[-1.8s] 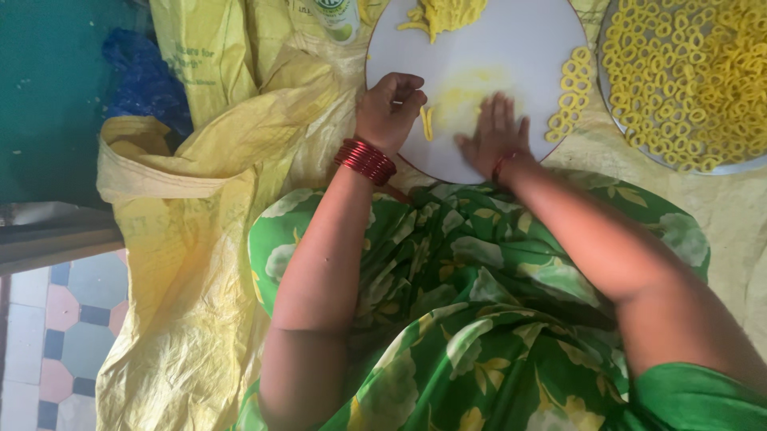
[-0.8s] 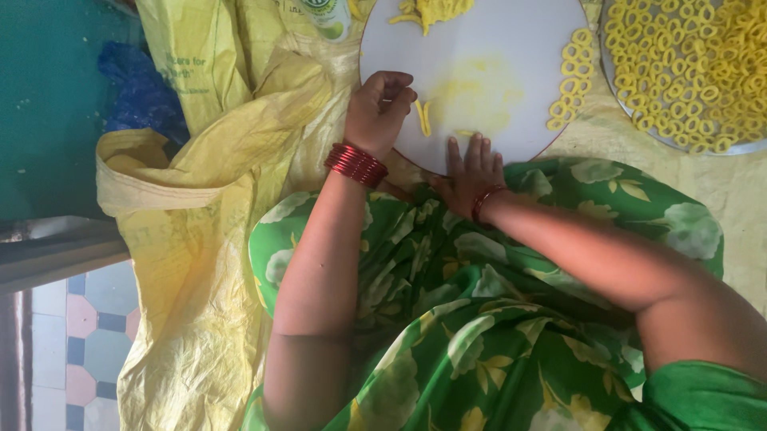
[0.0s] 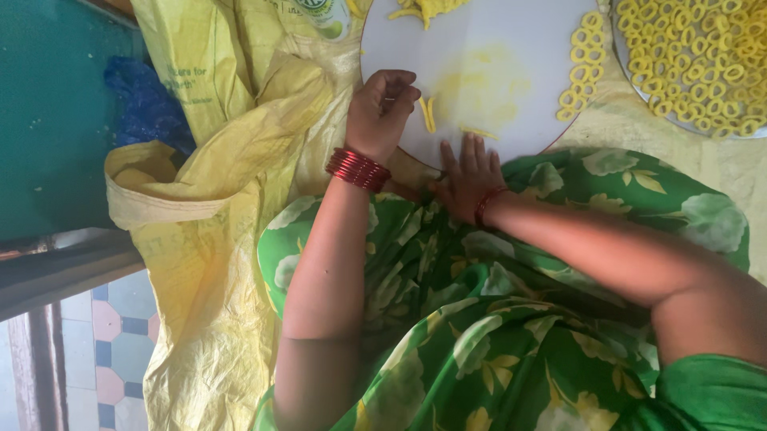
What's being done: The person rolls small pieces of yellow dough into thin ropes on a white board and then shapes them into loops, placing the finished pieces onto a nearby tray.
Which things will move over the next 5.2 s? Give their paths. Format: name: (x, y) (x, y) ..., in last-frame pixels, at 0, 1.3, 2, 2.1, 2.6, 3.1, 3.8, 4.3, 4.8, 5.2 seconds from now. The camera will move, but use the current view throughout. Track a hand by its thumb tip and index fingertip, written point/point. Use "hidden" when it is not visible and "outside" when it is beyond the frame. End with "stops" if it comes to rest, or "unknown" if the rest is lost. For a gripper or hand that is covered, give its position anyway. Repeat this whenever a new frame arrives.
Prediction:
thin yellow dough rope: (477, 132) hidden hidden (476, 128) (473, 122) (477, 132) (475, 122) (474, 114) (446, 126) (453, 106)
left hand: (410, 92)/(410, 79) (413, 94)/(412, 81) (412, 93)/(413, 81) (410, 94)/(410, 82) (411, 92)/(411, 81) (410, 94)/(411, 82) (410, 96)/(411, 84) (428, 111)/(427, 102) (451, 140)/(444, 98) (450, 132)/(440, 98)
right hand: (432, 186)/(448, 141) (434, 158)/(446, 112) (429, 166)/(439, 121) (426, 180)/(436, 141) (438, 172)/(457, 128) (439, 184)/(456, 139) (461, 134)/(464, 129) (466, 119)/(469, 114) (457, 113)/(452, 112) (471, 89)/(468, 83)

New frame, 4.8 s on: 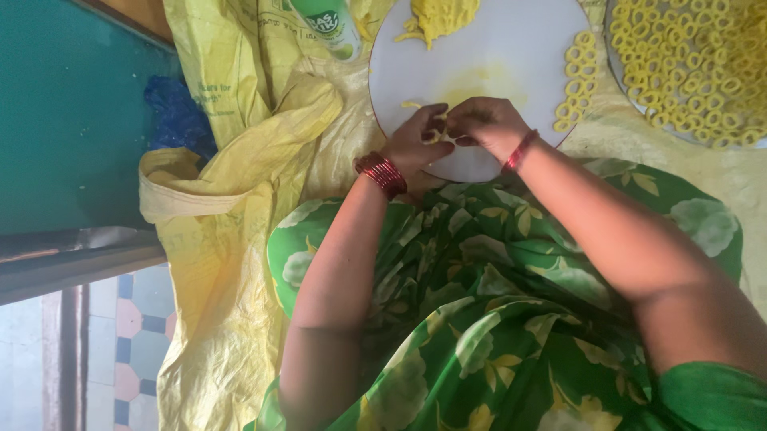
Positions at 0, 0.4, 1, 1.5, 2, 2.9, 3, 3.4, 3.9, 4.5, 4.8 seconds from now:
thin yellow dough rope: (446, 134) (451, 114) (453, 103) (445, 110) (448, 109) (455, 125) (454, 125) (452, 113) stops
left hand: (451, 147)/(445, 109) (449, 139)/(441, 109) (422, 102)/(427, 92) (433, 105)/(433, 98) (445, 118)/(449, 110) (448, 130)/(454, 120) (448, 131)/(453, 120) (436, 115)/(443, 106) (438, 113)/(442, 107) (445, 118)/(446, 101) (449, 122)/(449, 100)
right hand: (455, 121)/(451, 120) (465, 98)/(464, 93) (467, 99)/(464, 93) (463, 105)/(459, 98) (459, 113)/(462, 107) (462, 123)/(457, 111) (461, 121)/(458, 112) (480, 95)/(475, 92) (462, 112)/(460, 109) (463, 112)/(460, 104) (465, 102)/(463, 101)

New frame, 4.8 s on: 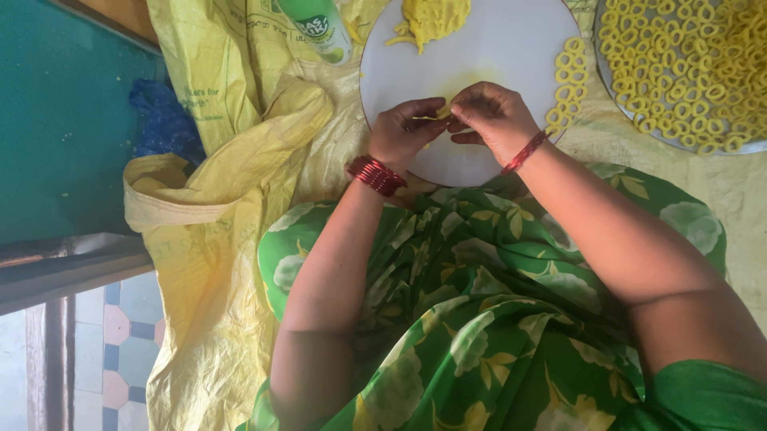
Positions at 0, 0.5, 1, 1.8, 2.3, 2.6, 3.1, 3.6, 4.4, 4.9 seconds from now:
thin yellow dough rope: (445, 114) (463, 122) (478, 128) hidden hidden hidden hidden hidden hidden hidden
short yellow dough strand: (425, 129) (425, 129) (425, 129) (425, 129) (419, 119) (438, 120) (470, 103) (466, 90) (465, 104) (468, 105)
left hand: (442, 125)/(442, 103) (439, 131)/(437, 121) (371, 77)/(360, 56) (281, 49)/(272, 34) (311, 49)/(295, 32) (384, 62)/(388, 50) (467, 115)/(472, 102) (445, 96)/(451, 82) (450, 102)/(454, 86) (314, 53)/(316, 42)
right hand: (458, 105)/(456, 104) (451, 113)/(442, 115) (472, 112)/(466, 115) (393, 2)/(394, 9) (433, 112)/(421, 103) (444, 124)/(446, 112) (488, 101)/(486, 92) (496, 88)/(490, 87) (485, 95)/(480, 84) (476, 89)/(477, 80)

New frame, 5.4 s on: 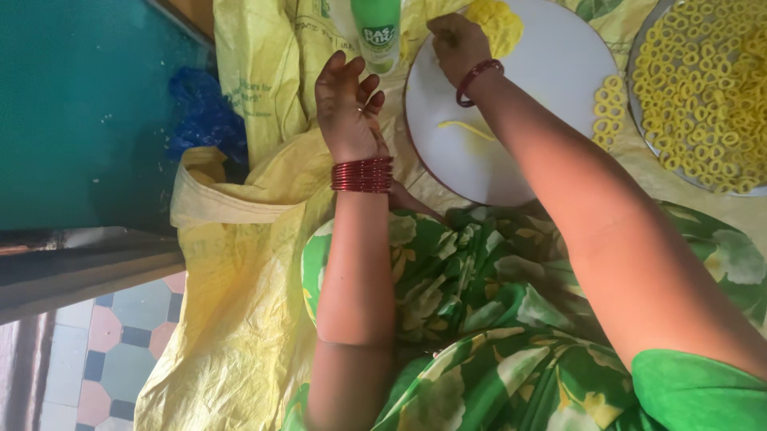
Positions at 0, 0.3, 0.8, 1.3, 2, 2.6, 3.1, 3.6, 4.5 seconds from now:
long curved yellow dough strand: (465, 126) (448, 120) (442, 56) (444, 66) stops
thick piece of yellow dough: hidden hidden hidden hidden hidden (503, 62) (483, 121) stops
left hand: (347, 69)/(339, 56) (353, 66)/(343, 54) (359, 67)/(352, 53) (362, 69)/(358, 55) (374, 71)/(370, 55) (384, 70)/(383, 57) (387, 71)/(391, 61) (388, 69)/(393, 60) (394, 75)/(399, 67)
right hand: (437, 37)/(432, 31) (456, 119)/(459, 112) (456, 51)/(448, 44) (468, 88)/(460, 77) (492, 61)/(480, 36) (513, 59)/(510, 59) (503, 97)/(502, 94) (511, 75)/(502, 27) (512, 113)/(493, 97)

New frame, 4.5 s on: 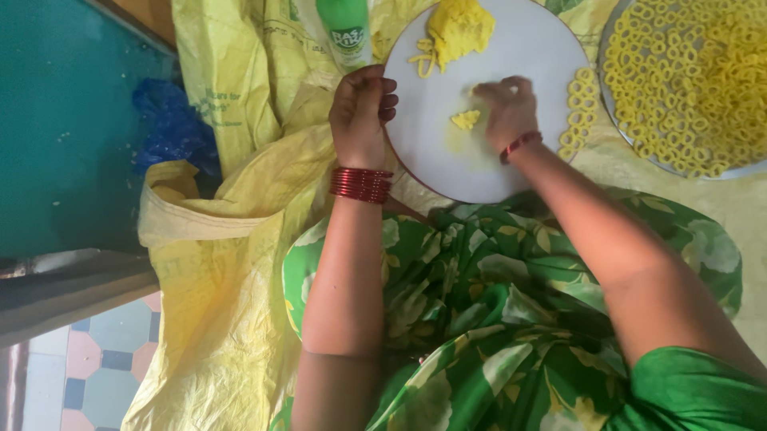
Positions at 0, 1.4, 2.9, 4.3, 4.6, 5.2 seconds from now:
thick piece of yellow dough: (465, 120) (490, 124) (455, 138) (481, 115) stops
left hand: (374, 80)/(378, 72) (384, 93)/(387, 87) (392, 101)/(395, 97) stops
right hand: (495, 109)/(475, 93) (480, 140)/(497, 98) (433, 191)/(441, 145) (475, 123)/(500, 92) (428, 164)/(443, 120) (443, 145)/(460, 105)

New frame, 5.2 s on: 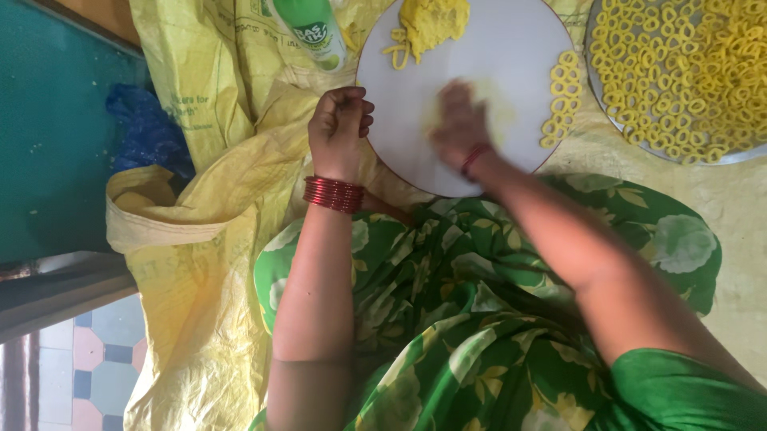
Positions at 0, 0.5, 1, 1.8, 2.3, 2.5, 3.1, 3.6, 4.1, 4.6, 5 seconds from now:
thick piece of yellow dough: (475, 92) (478, 91) (457, 96) (476, 97) (475, 95) (475, 94) (466, 94) (472, 102) (479, 110) (485, 118) (475, 115)
left hand: (355, 98)/(361, 94) (354, 99)/(359, 94) (353, 99)/(354, 95) (343, 92)/(356, 109) (360, 113)/(355, 106) (362, 116)/(356, 108) (378, 119)/(375, 112) (376, 114)/(375, 107) (377, 116)/(374, 109) (384, 116)/(380, 114) (358, 101)/(368, 125)
right hand: (429, 130)/(447, 85) (479, 91)/(514, 57) (442, 115)/(471, 74) (480, 85)/(519, 51) (422, 122)/(444, 81) (474, 83)/(511, 48) (462, 88)/(496, 57) (390, 155)/(398, 112) (420, 124)/(434, 83) (500, 89)/(518, 49) (469, 138)/(492, 101)

